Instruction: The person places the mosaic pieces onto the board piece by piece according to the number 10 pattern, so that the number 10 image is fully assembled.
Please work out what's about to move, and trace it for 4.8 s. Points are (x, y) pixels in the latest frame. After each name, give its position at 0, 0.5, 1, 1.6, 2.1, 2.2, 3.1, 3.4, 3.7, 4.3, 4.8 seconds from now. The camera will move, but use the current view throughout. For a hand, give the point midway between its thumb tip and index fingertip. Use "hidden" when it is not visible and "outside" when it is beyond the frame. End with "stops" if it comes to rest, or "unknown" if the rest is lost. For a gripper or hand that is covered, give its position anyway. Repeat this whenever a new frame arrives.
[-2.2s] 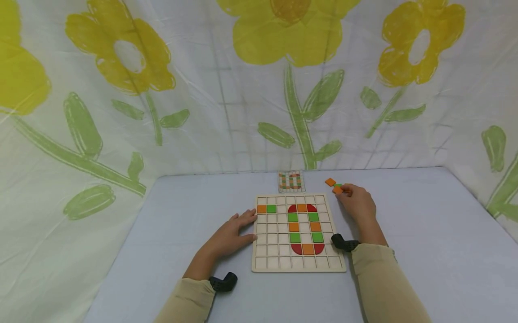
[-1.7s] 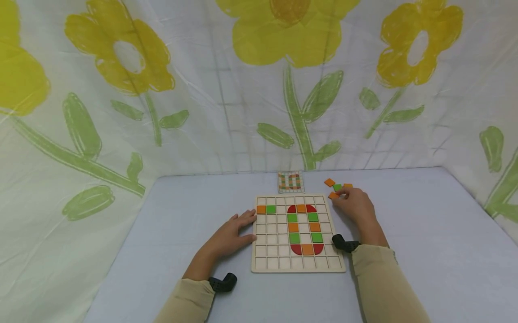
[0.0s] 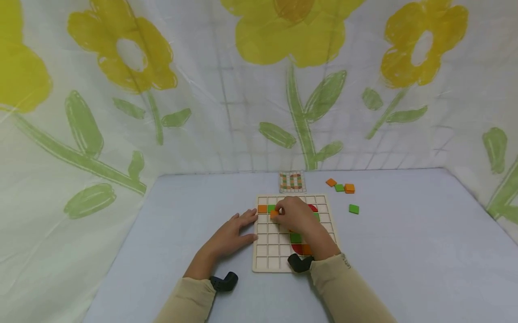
green square mosaic tile: (354, 209) (354, 209) (354, 209) (353, 208) (350, 205) (349, 205) (280, 221) (273, 226) stops
right hand: (269, 216) (268, 219) (303, 197) (349, 209) (346, 208) (344, 207) (275, 224) (267, 228) (269, 229) (273, 225) (334, 190)

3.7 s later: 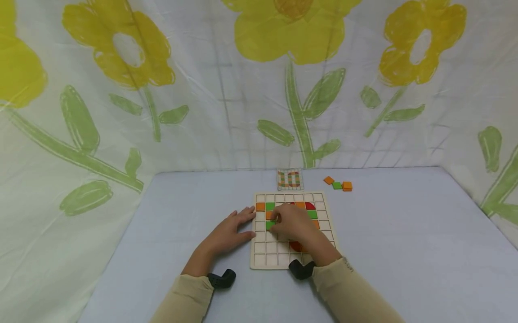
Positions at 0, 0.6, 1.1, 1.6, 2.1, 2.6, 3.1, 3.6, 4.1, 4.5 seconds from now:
orange square mosaic tile: (347, 185) (347, 185) (347, 185) (347, 186) (347, 188) (346, 188) (345, 188) (342, 188) (302, 205) (274, 232)
right hand: (267, 227) (271, 223) (331, 188) (342, 186) (344, 187) (344, 190) (344, 188) (338, 188) (299, 207) (271, 235)

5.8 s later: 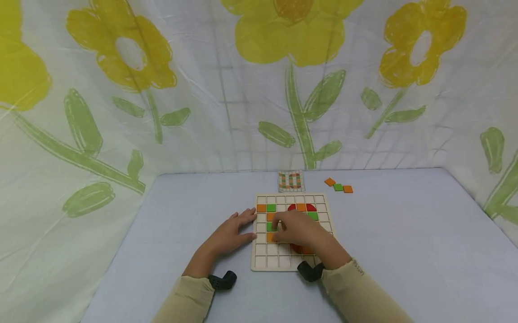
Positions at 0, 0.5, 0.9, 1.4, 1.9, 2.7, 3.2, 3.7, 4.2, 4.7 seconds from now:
green square mosaic tile: (338, 188) (338, 188) (338, 188) (338, 187) (338, 186) (340, 195) (296, 215) (273, 247) stops
right hand: (270, 235) (319, 191) (344, 187) (338, 187) (338, 189) (340, 197) (294, 219) (272, 251) stops

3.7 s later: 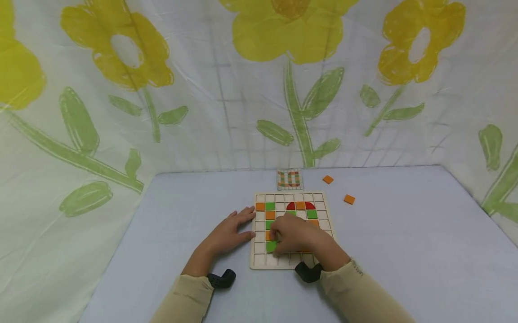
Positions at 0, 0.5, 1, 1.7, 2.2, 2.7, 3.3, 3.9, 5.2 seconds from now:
orange square mosaic tile: (349, 199) (349, 199) (349, 199) (349, 199) (349, 198) (349, 198) (348, 197) (346, 196) (261, 247)
right hand: (271, 249) (269, 251) (271, 249) (279, 233) (337, 195) (347, 199) (346, 197) (343, 197) (256, 248)

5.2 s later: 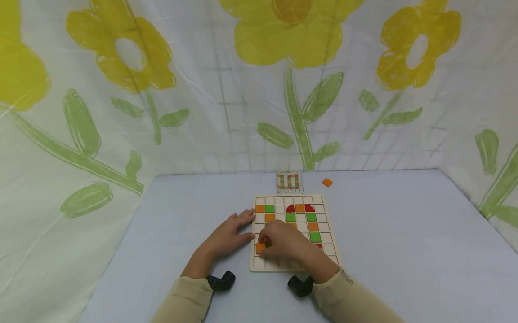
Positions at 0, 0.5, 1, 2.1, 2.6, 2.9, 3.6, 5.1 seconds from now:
orange square mosaic tile: (327, 182) (327, 182) (327, 182) (326, 182) (326, 185) (329, 191) (329, 192) (292, 239)
right hand: (256, 250) (255, 251) (258, 248) (326, 183) (324, 186) (327, 190) (328, 193) (291, 242)

